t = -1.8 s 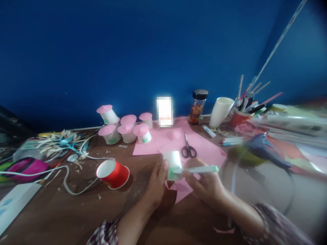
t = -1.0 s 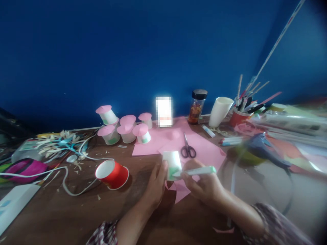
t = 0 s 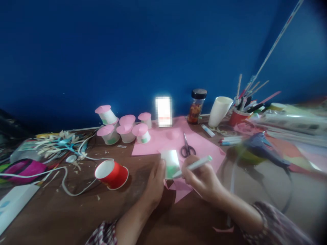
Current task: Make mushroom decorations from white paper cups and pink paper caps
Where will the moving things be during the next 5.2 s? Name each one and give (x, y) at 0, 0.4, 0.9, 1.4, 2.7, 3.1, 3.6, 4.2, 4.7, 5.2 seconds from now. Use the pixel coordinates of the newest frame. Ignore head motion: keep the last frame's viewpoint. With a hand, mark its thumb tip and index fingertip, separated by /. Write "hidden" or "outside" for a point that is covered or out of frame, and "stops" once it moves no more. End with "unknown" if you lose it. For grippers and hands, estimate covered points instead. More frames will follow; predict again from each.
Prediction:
green marker with white barrel: (194, 166) (194, 165) (194, 164) (196, 162) (196, 167) (194, 173) (197, 169) (195, 171) (198, 165) (197, 167)
left hand: (166, 162)/(171, 160) (166, 161)/(171, 159) (166, 162)/(170, 163) (165, 159)/(172, 161) (165, 159)/(174, 161) (167, 159)/(172, 162) (165, 158)/(173, 162) (168, 161)/(171, 161) (157, 155)/(171, 155) (157, 156)/(170, 153)
right hand: (184, 168)/(187, 174) (185, 167)/(187, 173) (185, 166)/(187, 172) (185, 165)/(186, 170) (186, 171)/(185, 171) (184, 176)/(184, 178) (187, 174)/(186, 174) (184, 175)/(183, 177) (188, 167)/(189, 168) (187, 166)/(187, 169)

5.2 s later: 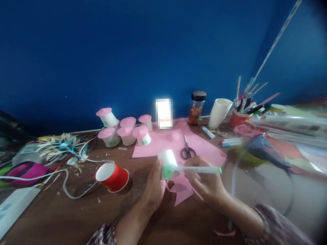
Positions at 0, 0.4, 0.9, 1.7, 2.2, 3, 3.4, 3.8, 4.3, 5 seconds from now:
left hand: (158, 158)/(170, 155) (160, 157)/(173, 159) (162, 159)/(172, 163) (170, 174)/(170, 164) (169, 175)/(168, 164) (170, 174)/(166, 161) (170, 174)/(166, 162) (170, 174)/(169, 164) stops

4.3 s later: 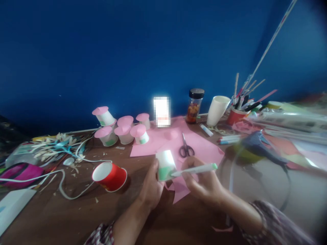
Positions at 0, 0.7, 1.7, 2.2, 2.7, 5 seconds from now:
left hand: (168, 173)/(167, 162) (167, 171)/(167, 164) (165, 161)/(171, 167) (162, 159)/(172, 166) (162, 160)/(170, 170) (162, 160)/(170, 170)
right hand: (185, 171)/(186, 173) (184, 169)/(185, 170) (185, 171)/(185, 173) (185, 175)/(183, 175) (184, 177)/(183, 179) (184, 179)/(182, 179)

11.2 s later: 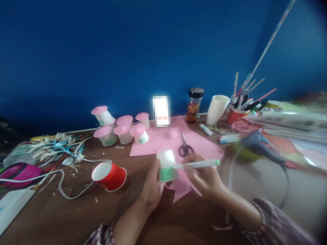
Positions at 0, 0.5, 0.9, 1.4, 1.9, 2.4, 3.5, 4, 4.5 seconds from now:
left hand: (166, 170)/(168, 164) (166, 165)/(170, 167) (167, 166)/(169, 165) (168, 169)/(168, 165) (159, 159)/(170, 162) (164, 160)/(169, 165) (164, 159)/(169, 166) (166, 161)/(169, 167) (162, 158)/(171, 164)
right hand: (186, 166)/(184, 167) (186, 167)/(183, 167) (185, 167)/(183, 168) (184, 170)/(182, 171) (183, 172)/(181, 173) (186, 170)/(184, 173) (187, 171)/(186, 173) (186, 172)/(186, 174) (185, 171)/(183, 171)

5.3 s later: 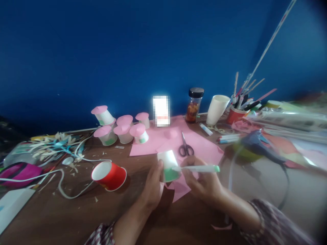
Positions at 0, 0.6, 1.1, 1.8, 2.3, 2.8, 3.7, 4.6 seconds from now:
white paper cup with green coloring: (169, 165) (170, 165) (168, 164) (165, 164) (166, 163) (166, 167) (166, 163) (164, 156)
green marker with white barrel: (197, 168) (198, 168) (199, 166) (202, 157) stops
left hand: (163, 159)/(172, 165) (164, 159)/(172, 163) (163, 158)/(169, 164) (159, 156)/(167, 154) (158, 155)/(169, 152) (161, 158)/(171, 156) (159, 153)/(168, 155) (157, 150)/(166, 151)
right hand: (184, 169)/(182, 169) (186, 168)/(185, 169) (189, 167)/(187, 170) (191, 156)/(189, 161) (191, 156)/(186, 153) (189, 157)/(185, 154) (188, 157)/(186, 154) (191, 155)/(189, 152)

